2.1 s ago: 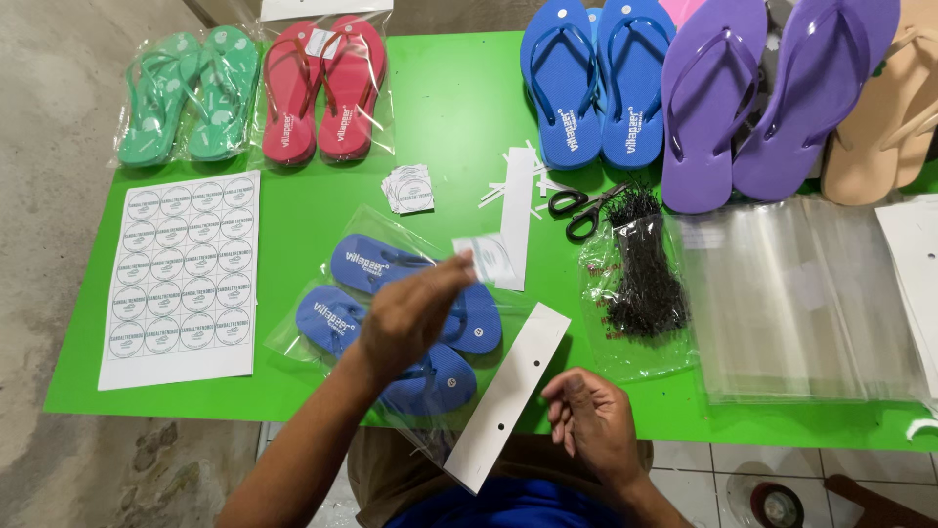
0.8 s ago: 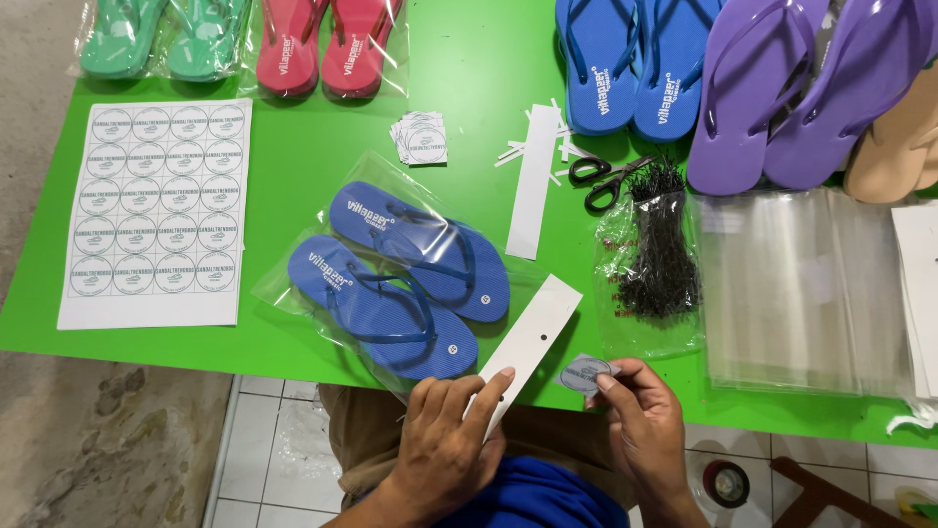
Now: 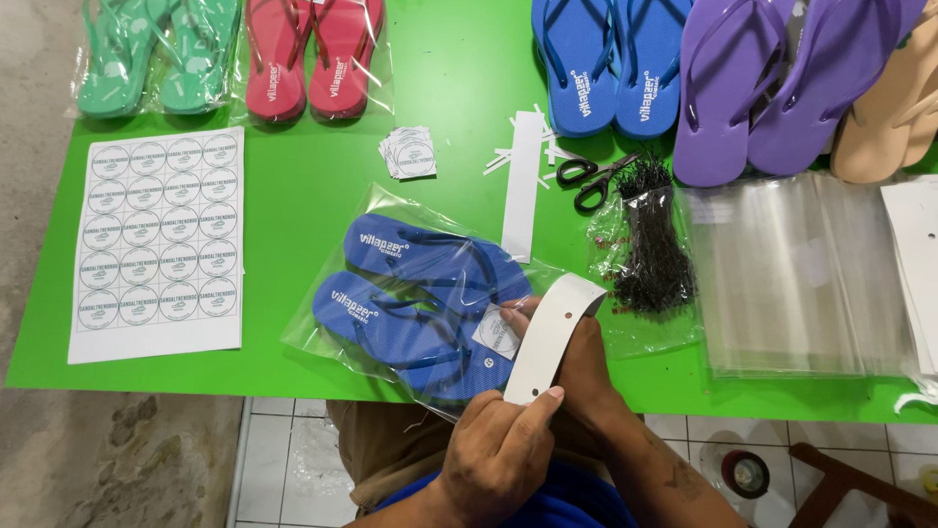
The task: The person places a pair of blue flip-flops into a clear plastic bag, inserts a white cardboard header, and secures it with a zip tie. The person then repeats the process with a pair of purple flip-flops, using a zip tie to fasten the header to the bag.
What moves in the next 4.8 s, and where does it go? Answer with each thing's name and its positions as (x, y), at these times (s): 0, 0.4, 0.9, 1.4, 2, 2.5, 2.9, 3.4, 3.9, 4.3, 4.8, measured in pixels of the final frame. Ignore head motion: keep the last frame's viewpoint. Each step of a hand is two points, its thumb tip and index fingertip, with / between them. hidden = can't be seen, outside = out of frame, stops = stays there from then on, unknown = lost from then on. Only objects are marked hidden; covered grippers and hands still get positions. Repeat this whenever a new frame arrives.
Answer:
blue flip-flops in clear bag with white header: (428, 311) (434, 306) (439, 306) (440, 306) (455, 269) (452, 268) (444, 261) (441, 271) (443, 268) (439, 267) (437, 274)
small square paper logo label: (498, 331) (484, 316) (484, 315) (488, 313) (485, 224) (435, 215) (427, 210) (425, 220) (425, 219) (423, 218) (422, 225)
left hand: (541, 416)/(553, 388) (544, 403)/(562, 376) (341, 250)/(302, 230) (366, 198)/(355, 206) (317, 317)/(288, 283) (392, 398)/(382, 376) (321, 196)/(323, 203) (349, 170)/(344, 191) stops
right hand: (507, 317)/(507, 311) (494, 302)/(507, 286) (586, 370)/(572, 392) (532, 428)/(521, 429) (608, 225)/(604, 229) (509, 119)/(510, 114) (513, 252)/(501, 253) (392, 420)/(364, 426) (399, 400)/(372, 428) (397, 403)/(373, 418) (397, 415)/(382, 427)

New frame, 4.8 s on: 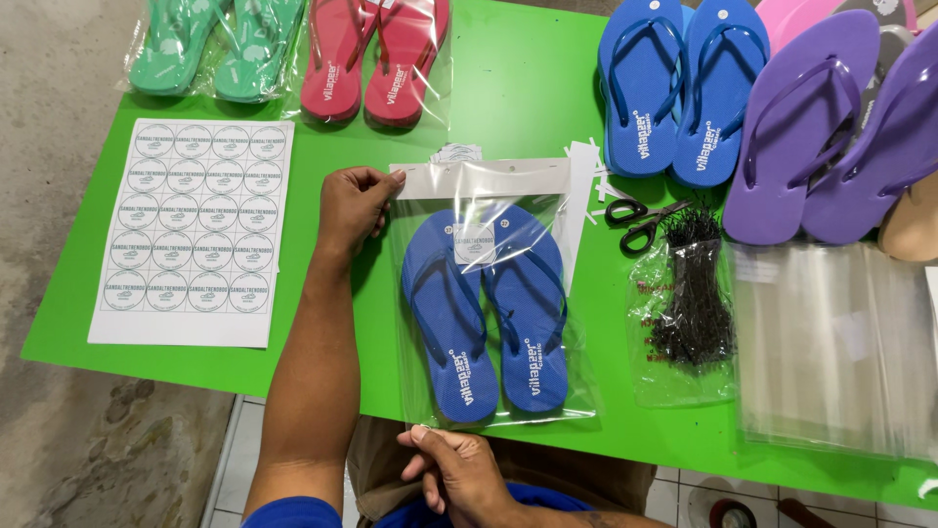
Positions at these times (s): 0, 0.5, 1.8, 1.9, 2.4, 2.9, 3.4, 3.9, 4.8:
blue flip-flops in clear bag with white header: (485, 295) (487, 299) (517, 291) (514, 290) (509, 290) (507, 285) (501, 287) (498, 284) (501, 292)
small square paper logo label: (473, 243) (474, 247) (493, 235) (491, 236) (488, 234) (490, 234) (491, 232) (488, 230) (492, 239)
left hand: (401, 173)/(396, 192) (402, 176)/(395, 195) (586, 144)/(565, 139) (586, 144)/(566, 143) (581, 147)/(561, 147) (478, 95)/(452, 81) (432, 167)/(415, 191) (415, 155)/(426, 161) (450, 172)/(462, 171)
right hand: (423, 431)/(403, 441) (424, 434)/(405, 442) (607, 399)/(598, 412) (606, 399)/(597, 414) (603, 409)/(596, 422) (621, 386)/(629, 417) (592, 192)/(620, 177) (569, 173)/(564, 169) (580, 161)/(556, 170)

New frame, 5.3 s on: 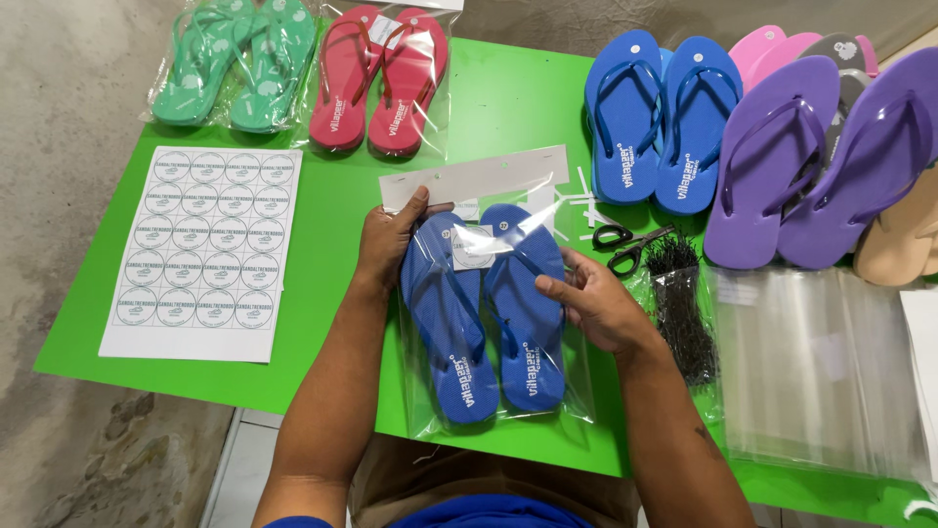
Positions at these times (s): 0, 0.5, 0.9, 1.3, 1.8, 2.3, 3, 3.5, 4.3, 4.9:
blue flip-flops in clear bag with white header: (484, 296) (494, 296) (513, 272) (517, 258) (523, 255) (448, 198) (233, 34) (234, 31) (253, 37) (253, 37)
small square paper logo label: (472, 246) (481, 245) (508, 217) (531, 202) (537, 203) (453, 145) outside outside outside outside
left hand: (425, 189)/(439, 195) (421, 196)/(447, 211) (399, 311)/(430, 302) (480, 360)/(471, 339) (470, 344)/(479, 336) (398, 300)/(405, 286) (206, 102)/(220, 101) (202, 89)/(214, 94) (209, 110)/(173, 124) (476, 180)/(471, 167)
right hand: (542, 281)/(534, 246) (541, 285)/(544, 250) (563, 270)/(568, 238) (574, 267)/(583, 239) (572, 273)/(586, 246) (597, 272)/(578, 238) (534, 283)/(533, 244) (525, 285)/(517, 249) (521, 293)/(513, 255) (491, 323)/(489, 309)

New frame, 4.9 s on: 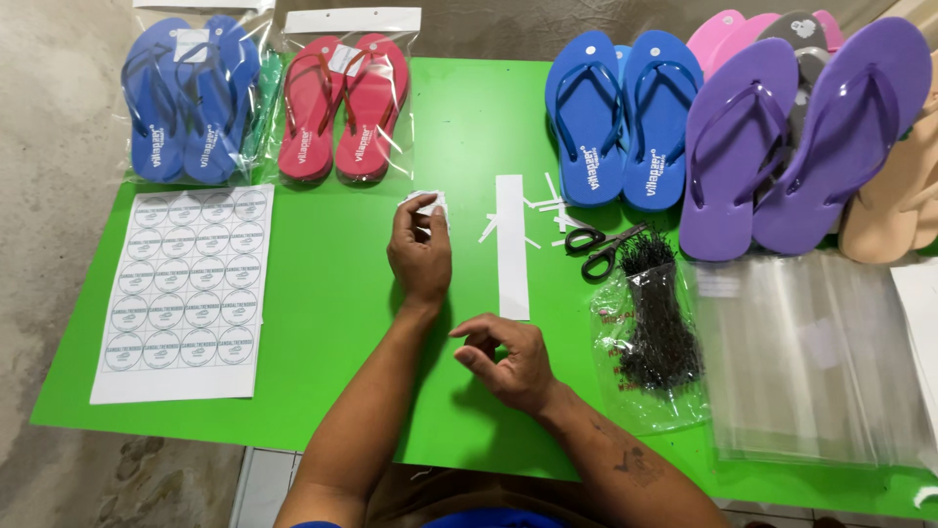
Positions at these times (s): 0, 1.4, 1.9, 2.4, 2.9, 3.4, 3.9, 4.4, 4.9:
purple flip-flop (right foot): (843, 135) (843, 135) (843, 135) (843, 135) (843, 135) (843, 135) (843, 135) (843, 135) (869, 124)
left hand: (437, 207)/(432, 195) (440, 233)/(409, 192) (460, 225)/(437, 194) (567, 300)/(550, 274) (567, 300)/(550, 278) (563, 300)/(543, 276) (507, 262)/(507, 252) (515, 281)/(513, 260) (518, 279)/(517, 250)
right hand: (458, 350)/(458, 335) (453, 351)/(464, 339) (455, 347)/(466, 333) (429, 394)/(446, 360) (428, 404)/(427, 397) (431, 368)/(448, 358) (437, 383)/(472, 387) (605, 285)/(606, 308) (762, 157)/(854, 144)

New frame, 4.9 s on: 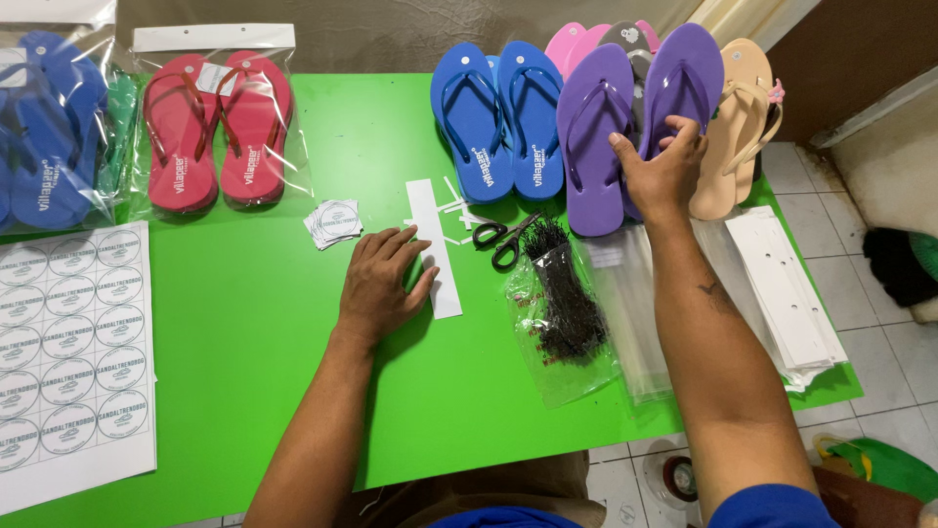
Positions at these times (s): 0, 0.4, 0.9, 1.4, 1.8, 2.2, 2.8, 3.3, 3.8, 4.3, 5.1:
purple flip-flop (left foot): (595, 138) (610, 137) (585, 178) (387, 323) (363, 334) (363, 334) (363, 334) (363, 334) (363, 334) (364, 327) (293, 332)
purple flip-flop (right foot): (680, 106) (675, 118) (611, 138) (438, 279) (429, 288) (429, 289) (466, 290) (458, 304) (468, 298) (454, 288) (433, 299)
left hand: (430, 271)/(425, 243) (431, 267)/(422, 232) (353, 227)/(342, 217) (269, 218)/(254, 213) (277, 216)/(262, 209) (328, 223)/(320, 217) (390, 249)/(386, 213) (394, 253)/(395, 234) (366, 240)/(379, 230) (343, 264)/(318, 272) (282, 220)/(317, 229)
right hand: (613, 138)/(673, 121) (640, 120)/(661, 128) (608, 134)/(620, 166) (407, 276)/(427, 273) (427, 266)/(444, 253) (440, 265)/(461, 257) (482, 287)/(436, 305) (462, 280)/(418, 334) (474, 285)/(429, 336) (476, 249)/(478, 242) (444, 263)/(467, 244)

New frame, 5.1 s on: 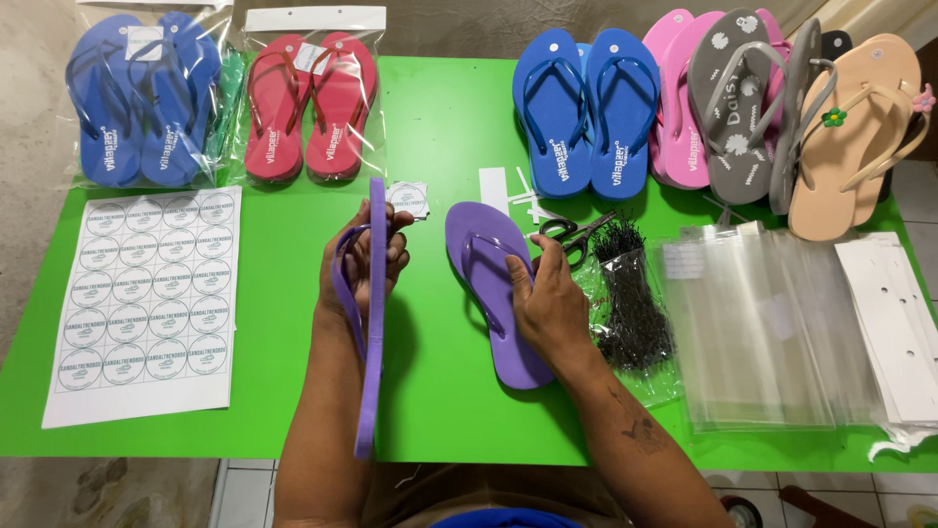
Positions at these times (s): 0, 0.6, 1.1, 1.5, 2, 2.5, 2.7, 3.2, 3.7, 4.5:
purple flip-flop (left foot): (369, 312) (384, 306) (400, 284) (412, 286) (419, 288) (420, 291) (423, 290) (434, 285) stops
purple flip-flop (right foot): (498, 293) (494, 295) (495, 284) (482, 270) (485, 278) (485, 283) (488, 283) (500, 280) stops
left hand: (364, 201)/(394, 213) (364, 202)/(389, 216) (367, 202)/(364, 198) (386, 212)/(378, 199) (388, 208)/(379, 201) (421, 278)/(384, 239) (430, 283)/(387, 241) (435, 276)/(416, 247) (587, 404)/(604, 372) (670, 392)/(670, 321)
right hand: (514, 258)/(539, 241) (501, 266)/(538, 238) (524, 266)/(528, 248) (507, 254)/(516, 239) (498, 261)/(512, 246) (503, 263)/(510, 250) (506, 264)/(512, 251) (500, 268)/(526, 237) (637, 253)/(628, 254) (651, 219)/(657, 220)

